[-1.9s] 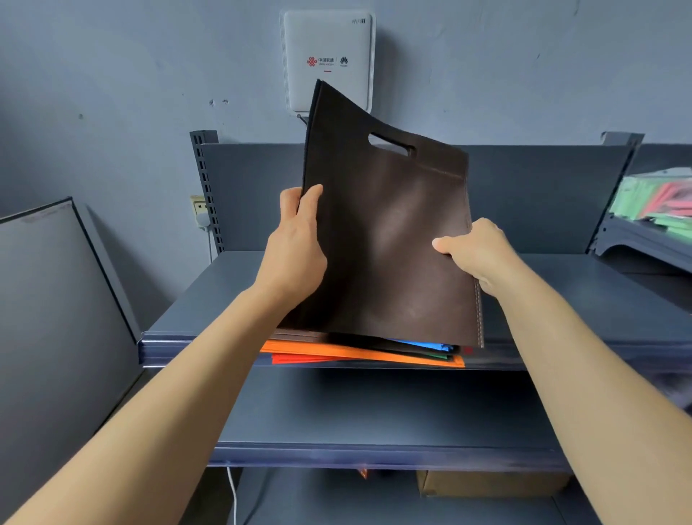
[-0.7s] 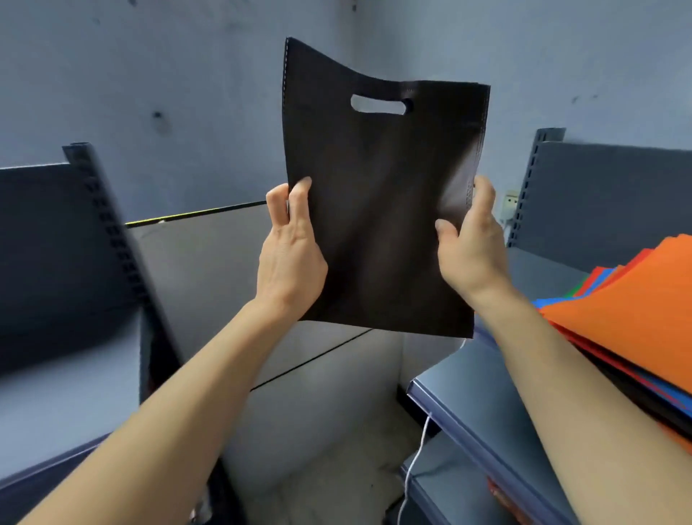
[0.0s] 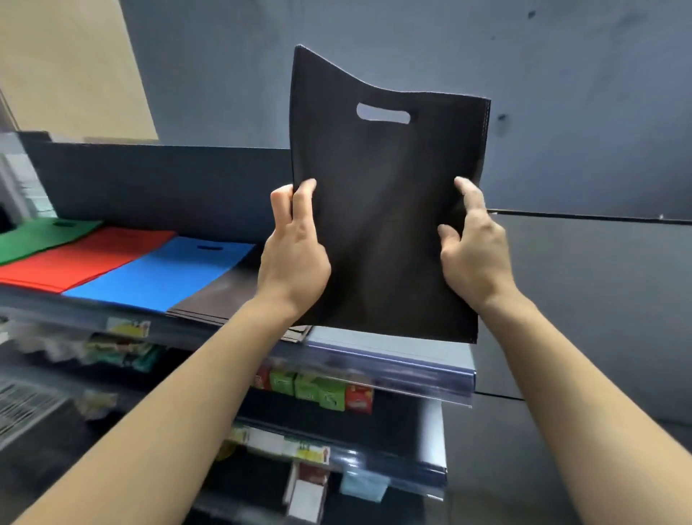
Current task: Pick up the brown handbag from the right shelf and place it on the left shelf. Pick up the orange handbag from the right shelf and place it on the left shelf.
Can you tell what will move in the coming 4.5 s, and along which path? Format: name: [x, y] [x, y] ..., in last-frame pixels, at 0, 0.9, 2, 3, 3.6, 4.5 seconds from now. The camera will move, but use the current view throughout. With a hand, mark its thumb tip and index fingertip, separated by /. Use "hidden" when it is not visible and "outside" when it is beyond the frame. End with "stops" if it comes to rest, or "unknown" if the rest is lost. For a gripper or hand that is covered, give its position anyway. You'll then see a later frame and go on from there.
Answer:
brown handbag bunch: [387, 213] [258, 263] [264, 291] hidden hidden hidden
left hand: [305, 245]/[311, 182] [198, 259]/[203, 207] [248, 256]/[255, 247] unknown
right hand: [445, 225]/[459, 173] [304, 250]/[308, 246] [311, 271]/[318, 264] unknown

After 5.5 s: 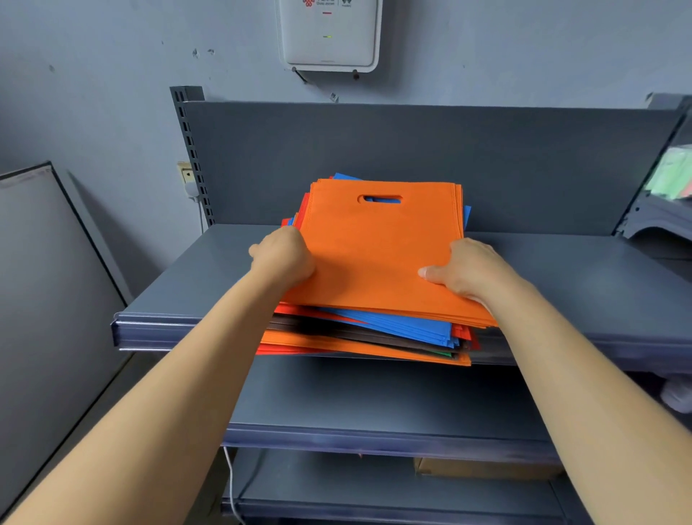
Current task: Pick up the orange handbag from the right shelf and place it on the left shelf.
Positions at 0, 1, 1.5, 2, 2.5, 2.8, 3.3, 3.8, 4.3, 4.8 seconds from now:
orange handbag bunch: [382, 247] [381, 246] [388, 243] [403, 249] [429, 251] [424, 260] [434, 263] [39, 373] hidden hidden
left hand: [301, 260]/[296, 257] [303, 264]/[302, 257] [306, 254]/[314, 262] [324, 251]/[335, 253] [344, 240]/[356, 238] [326, 243]/[343, 186] [301, 266]/[307, 223] outside unknown
right hand: [418, 265]/[442, 263] [415, 265]/[438, 265] [418, 264]/[441, 259] [425, 263]/[456, 249] [440, 262]/[469, 259] [455, 268]/[479, 250] [457, 236]/[448, 199] [219, 266]/[201, 219] unknown

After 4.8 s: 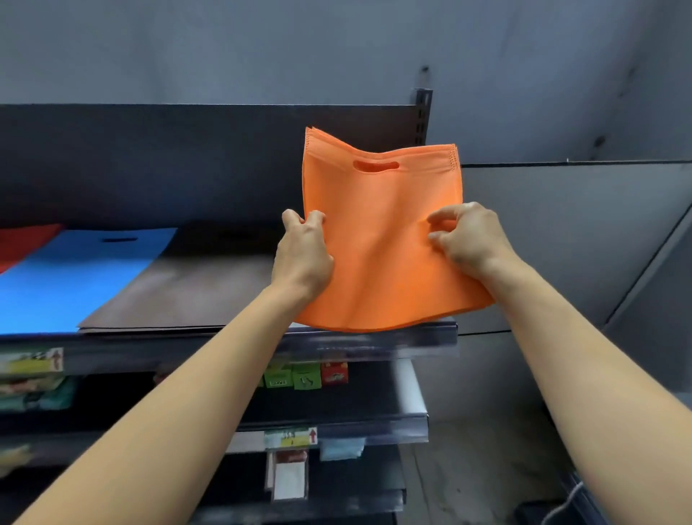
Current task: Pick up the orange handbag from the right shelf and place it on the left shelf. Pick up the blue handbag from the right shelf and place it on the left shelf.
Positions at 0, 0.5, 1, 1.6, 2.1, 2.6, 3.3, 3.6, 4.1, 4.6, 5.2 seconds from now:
orange handbag bunch: [384, 240] [372, 277] [372, 272] [377, 274] stops
left hand: [311, 239]/[318, 212] [298, 278]/[304, 271] [306, 272]/[303, 266] [446, 226]/[461, 215] outside outside outside outside outside outside outside
right hand: [430, 232]/[428, 216] [419, 268]/[428, 251] [415, 266]/[428, 253] [510, 246]/[519, 233] outside unknown

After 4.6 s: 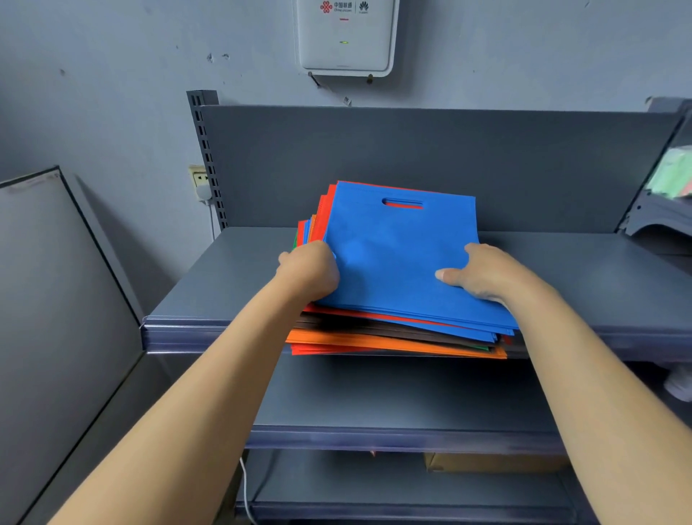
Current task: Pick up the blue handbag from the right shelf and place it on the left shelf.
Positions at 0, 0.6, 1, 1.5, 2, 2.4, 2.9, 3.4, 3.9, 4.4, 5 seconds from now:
blue handbag bunch: [398, 254] [415, 251] [411, 254] [426, 246] [439, 142] [431, 134] [304, 149] hidden hidden hidden hidden
left hand: [317, 270]/[322, 266] [337, 265]/[347, 266] [339, 265]/[357, 238] [361, 236]/[372, 194] [347, 212]/[354, 146] [340, 230]/[355, 162] [209, 269]/[199, 172] unknown
right hand: [438, 266]/[465, 259] [443, 268]/[472, 253] [443, 270]/[466, 261] [480, 248]/[501, 226] [504, 171]/[526, 159] [492, 192]/[518, 147] [377, 192]/[419, 105] unknown

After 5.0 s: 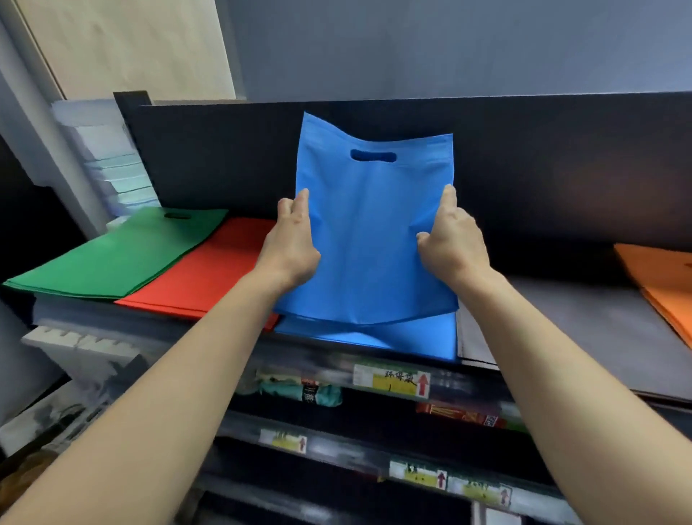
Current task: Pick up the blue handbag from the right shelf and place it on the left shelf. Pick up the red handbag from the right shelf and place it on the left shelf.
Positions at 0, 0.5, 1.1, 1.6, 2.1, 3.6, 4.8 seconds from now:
blue handbag bunch: [370, 229] [373, 283] [391, 290] [391, 290] hidden hidden hidden
left hand: [303, 244]/[302, 187] [322, 287]/[313, 278] [384, 245]/[383, 225] outside unknown
right hand: [428, 231]/[451, 184] [438, 284]/[440, 280] [452, 250]/[461, 236] outside unknown

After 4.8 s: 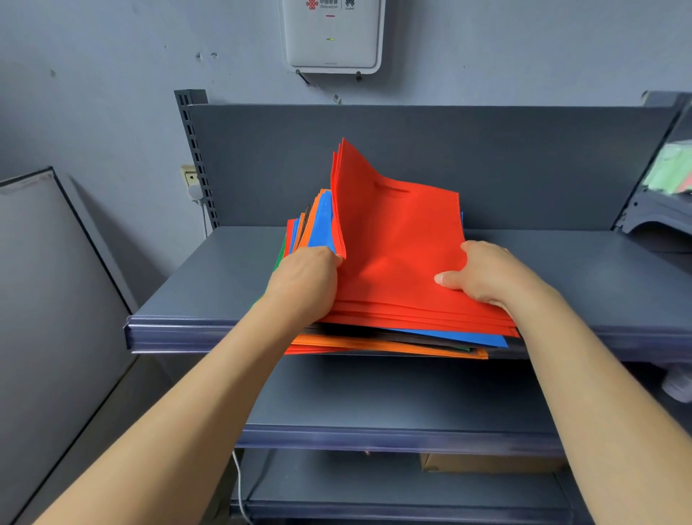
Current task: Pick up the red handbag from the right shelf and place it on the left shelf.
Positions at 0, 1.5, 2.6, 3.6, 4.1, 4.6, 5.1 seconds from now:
red handbag bunch: [400, 249] [380, 255] [331, 212] [81, 123] hidden hidden hidden
left hand: [312, 264]/[340, 253] [312, 264]/[306, 257] [229, 244]/[245, 140] outside unknown
right hand: [434, 271]/[458, 252] [433, 271]/[454, 251] [401, 219]/[419, 210] [252, 195]/[281, 103] unknown

